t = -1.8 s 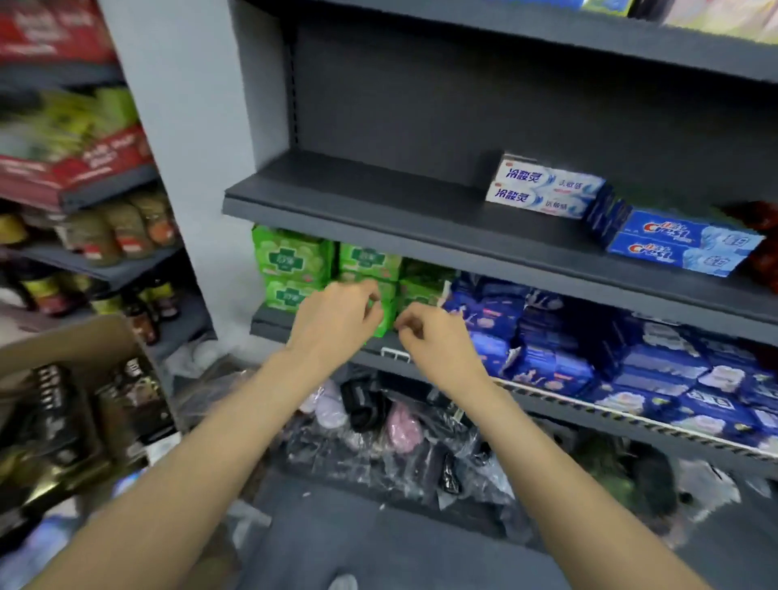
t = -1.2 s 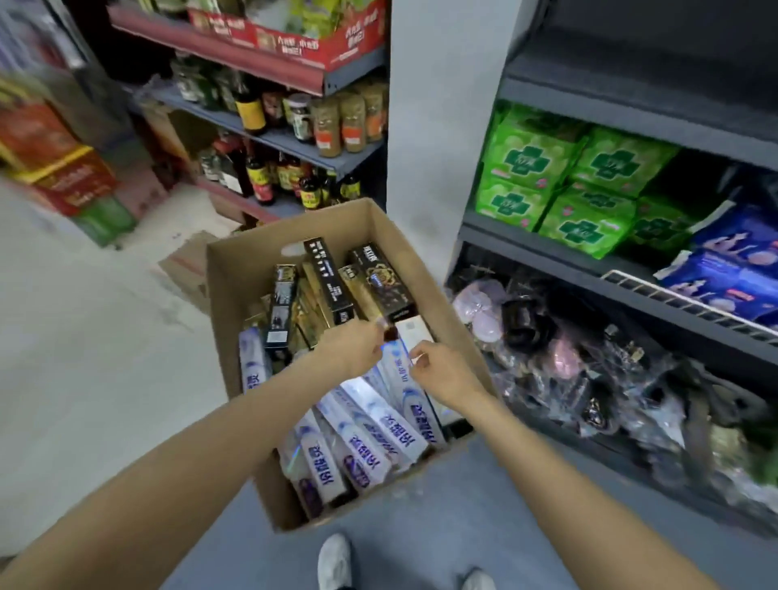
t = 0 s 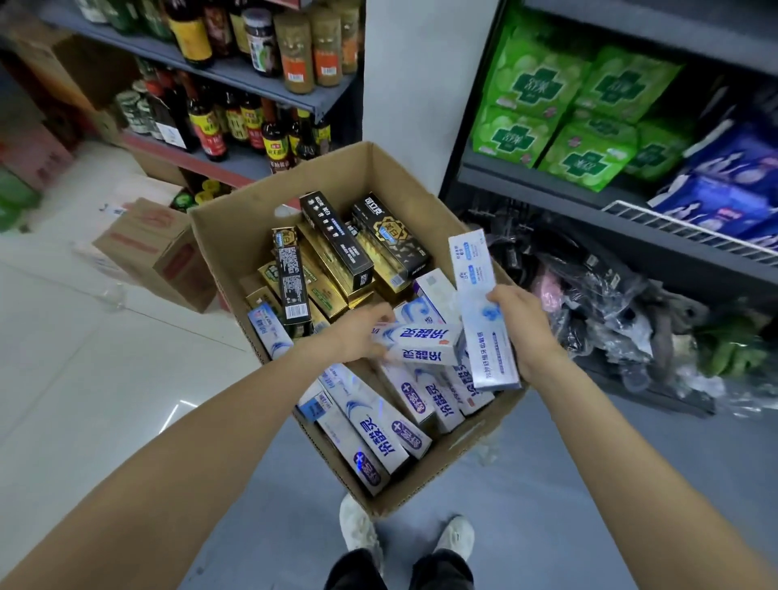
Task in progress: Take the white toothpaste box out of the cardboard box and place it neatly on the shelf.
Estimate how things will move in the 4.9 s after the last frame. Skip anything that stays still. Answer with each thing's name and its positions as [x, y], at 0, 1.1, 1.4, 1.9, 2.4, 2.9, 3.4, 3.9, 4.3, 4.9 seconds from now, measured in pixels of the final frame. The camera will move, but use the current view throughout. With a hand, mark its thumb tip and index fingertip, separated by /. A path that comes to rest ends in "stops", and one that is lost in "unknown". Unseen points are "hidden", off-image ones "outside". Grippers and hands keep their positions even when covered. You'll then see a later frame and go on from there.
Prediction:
white and blue toothpaste box: [483, 310] outside outside outside outside outside stops
white and blue toothpaste box: [416, 341] outside outside outside outside outside outside outside outside outside
left hand: [390, 353]/[391, 324] outside outside outside outside outside outside outside outside outside
right hand: [487, 295]/[482, 298] outside outside outside outside outside outside outside outside outside

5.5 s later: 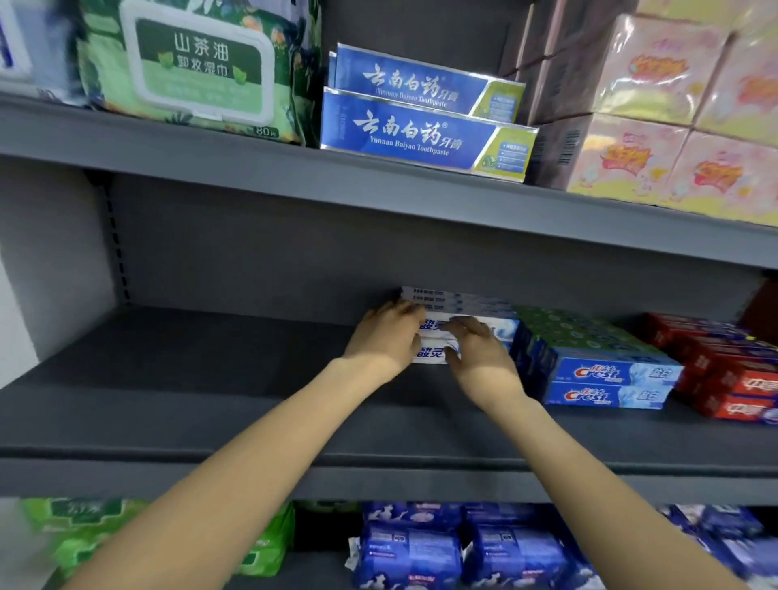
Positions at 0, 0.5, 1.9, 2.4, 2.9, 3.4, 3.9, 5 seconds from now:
white and blue toothpaste box: hidden hidden hidden hidden hidden hidden outside [505, 345]
white and blue toothpaste box: hidden hidden hidden hidden hidden outside [394, 440] [423, 358]
left hand: [415, 329]/[421, 311] outside unknown
right hand: [448, 345]/[441, 318] outside unknown

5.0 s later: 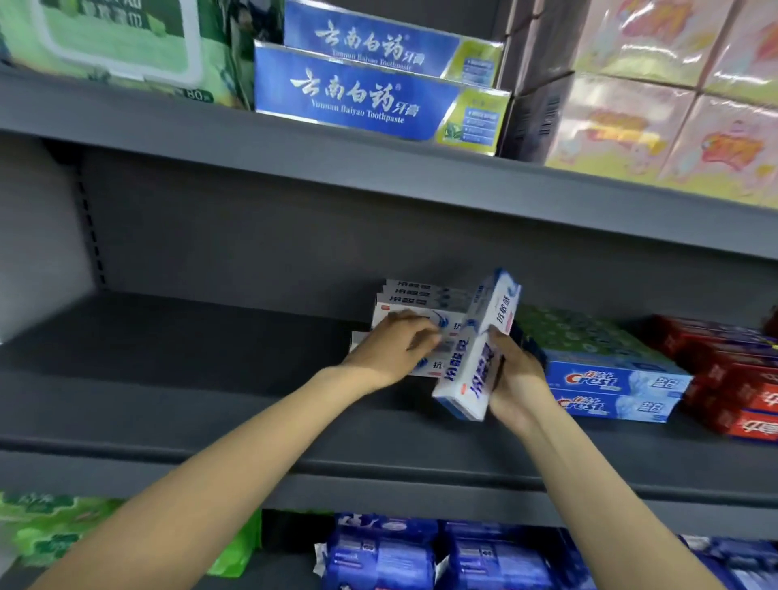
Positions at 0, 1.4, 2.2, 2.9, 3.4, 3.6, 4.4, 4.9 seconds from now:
white and blue toothpaste box: [478, 347] [438, 334] stops
white and blue toothpaste box: [407, 356] [435, 365] stops
white and purple toothpaste box: outside outside outside outside hidden hidden hidden [220, 461]
left hand: [439, 337]/[440, 327] [368, 467]/[371, 444] unknown
right hand: [480, 329]/[469, 328] [418, 511]/[405, 472] unknown

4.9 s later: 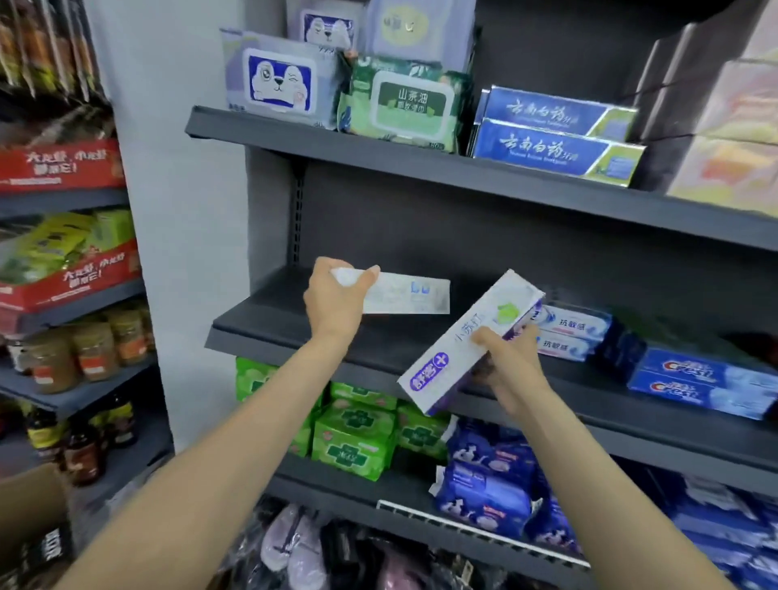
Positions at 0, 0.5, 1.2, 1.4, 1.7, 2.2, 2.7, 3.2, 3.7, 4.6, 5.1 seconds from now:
white and purple toothpaste box: [472, 341] [439, 261] [410, 262] [406, 272] [397, 262] [377, 237] [377, 237] [377, 237] hidden hidden hidden
white and purple toothpaste box: [393, 293] [388, 251] [381, 243] [387, 251] [404, 265] [421, 287] [432, 285] [425, 289] [427, 295] stops
left hand: [376, 265]/[352, 269] [389, 234]/[370, 231] [379, 231]/[362, 227] [387, 237]/[370, 233] [405, 258]/[390, 243] [385, 282]/[386, 271] [392, 285]/[387, 268] [388, 290]/[400, 275] [271, 430]/[275, 418] outside outside
right hand: [473, 334]/[500, 317] [446, 272]/[489, 256] [450, 279]/[472, 250] [456, 295]/[454, 285] [420, 250]/[406, 271] [411, 272]/[410, 264] [424, 280]/[410, 261] [422, 287]/[418, 280] [298, 440]/[291, 439] outside outside

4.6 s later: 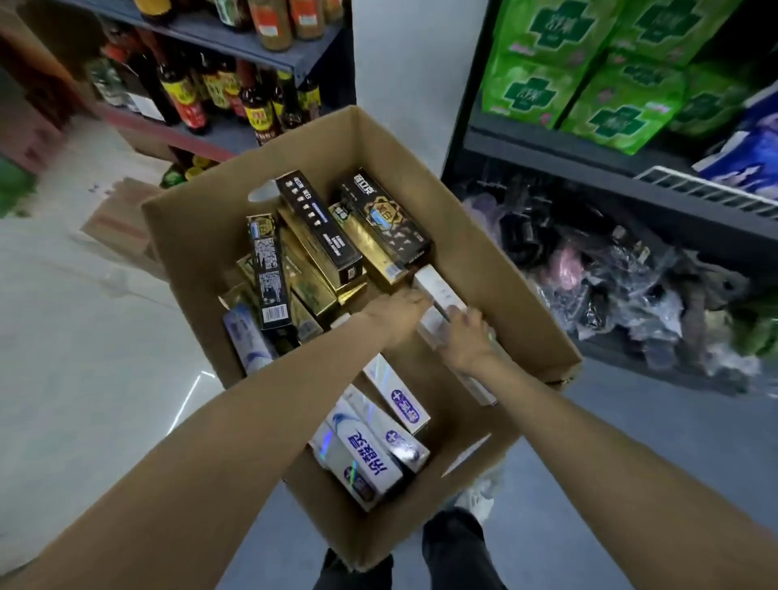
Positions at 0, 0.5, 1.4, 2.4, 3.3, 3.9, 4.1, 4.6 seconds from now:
white and purple toothpaste box: [444, 344] [420, 344] [565, 134] outside outside outside outside outside
white and purple toothpaste box: [450, 304] [436, 308] [614, 158] outside outside outside outside outside
left hand: [400, 318]/[429, 293] [359, 319]/[386, 290] outside outside outside outside outside outside
right hand: [439, 341]/[452, 308] [462, 332]/[460, 306] [656, 139]/[593, 131] outside outside outside outside outside

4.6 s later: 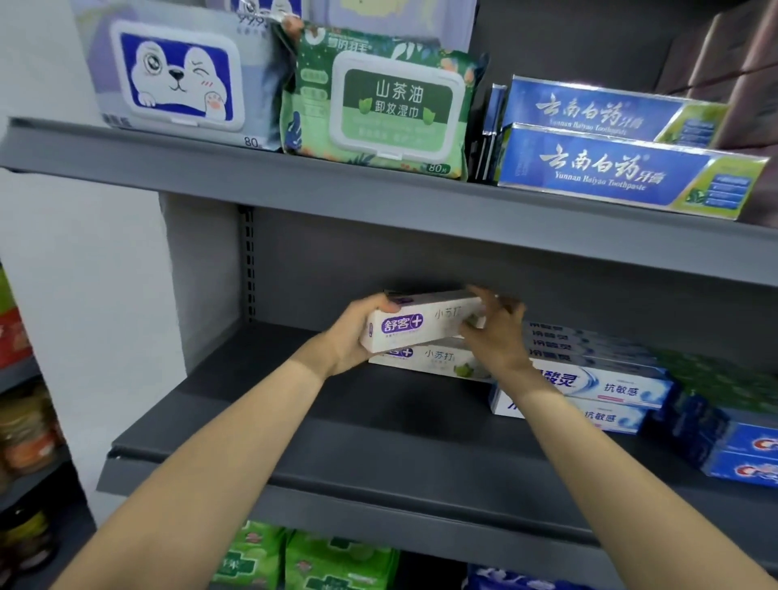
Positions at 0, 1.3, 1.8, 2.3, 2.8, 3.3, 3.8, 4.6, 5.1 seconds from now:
white and purple toothpaste box: [423, 321] [446, 336] stops
white and purple toothpaste box: hidden hidden hidden hidden hidden outside outside [434, 427] [434, 331]
white and blue toothpaste box: hidden hidden hidden hidden hidden hidden hidden [373, 396] [340, 319]
left hand: [399, 307]/[416, 317] [365, 404]/[376, 376] outside unknown
right hand: [460, 322]/[463, 284] [414, 422]/[406, 411] outside unknown

